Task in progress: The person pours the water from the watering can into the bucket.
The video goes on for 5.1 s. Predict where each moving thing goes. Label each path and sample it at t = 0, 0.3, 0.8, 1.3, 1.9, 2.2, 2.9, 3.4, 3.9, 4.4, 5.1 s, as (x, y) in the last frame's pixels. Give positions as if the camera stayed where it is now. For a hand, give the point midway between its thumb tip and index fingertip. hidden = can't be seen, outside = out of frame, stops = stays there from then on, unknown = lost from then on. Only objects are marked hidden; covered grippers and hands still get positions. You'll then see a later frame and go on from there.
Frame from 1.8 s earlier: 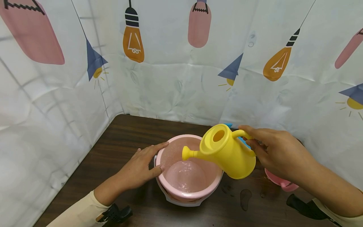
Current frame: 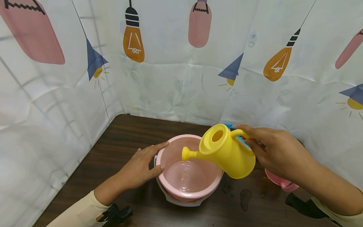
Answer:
right hand: (238, 136) (237, 136) (238, 136) (237, 136) (237, 136) (236, 135) (236, 135) (235, 135) (234, 136) (233, 136) (229, 135)

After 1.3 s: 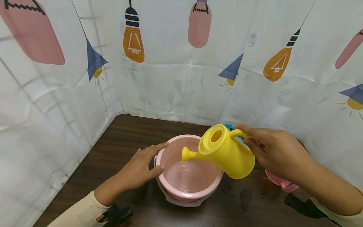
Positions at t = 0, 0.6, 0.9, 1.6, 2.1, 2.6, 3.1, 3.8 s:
right hand: (237, 136) (237, 136) (236, 135) (236, 135) (235, 135) (234, 136) (233, 136) (229, 136)

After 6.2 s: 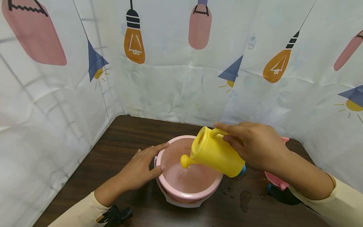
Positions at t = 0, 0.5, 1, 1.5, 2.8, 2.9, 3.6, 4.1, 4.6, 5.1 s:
yellow watering can: (218, 153) (220, 152) (227, 152) (234, 155) (251, 160) (253, 160) (266, 157) (270, 156) (272, 153) (270, 151)
right hand: (214, 135) (220, 134) (235, 135) (250, 146) (271, 169) (272, 168) (286, 169) (291, 169) (292, 166) (284, 167)

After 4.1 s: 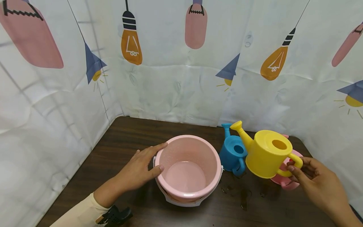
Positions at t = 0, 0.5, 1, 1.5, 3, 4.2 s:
yellow watering can: (268, 154) (271, 151) (269, 149) (265, 151) (260, 156) (260, 156)
right hand: (290, 167) (290, 164) (283, 165) (274, 167) (266, 172) (286, 179)

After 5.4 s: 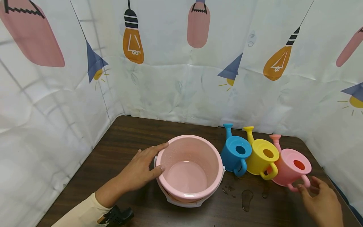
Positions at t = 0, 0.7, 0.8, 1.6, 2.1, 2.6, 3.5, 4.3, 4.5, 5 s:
pink watering can: (291, 168) (291, 167) (291, 167) (294, 168) (303, 162) (314, 157) (308, 152) (290, 148) (286, 148) (278, 149)
right hand: (304, 184) (305, 187) (305, 188) (308, 187) (322, 182) (341, 171) (340, 161) (317, 155) (313, 155) (305, 154)

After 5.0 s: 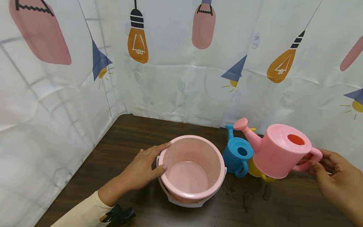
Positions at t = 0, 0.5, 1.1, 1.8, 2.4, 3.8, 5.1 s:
pink watering can: (281, 151) (275, 153) (267, 156) (258, 160) (250, 161) (243, 161) (241, 161)
right hand: (308, 156) (301, 157) (293, 161) (283, 162) (275, 161) (268, 160) (261, 153)

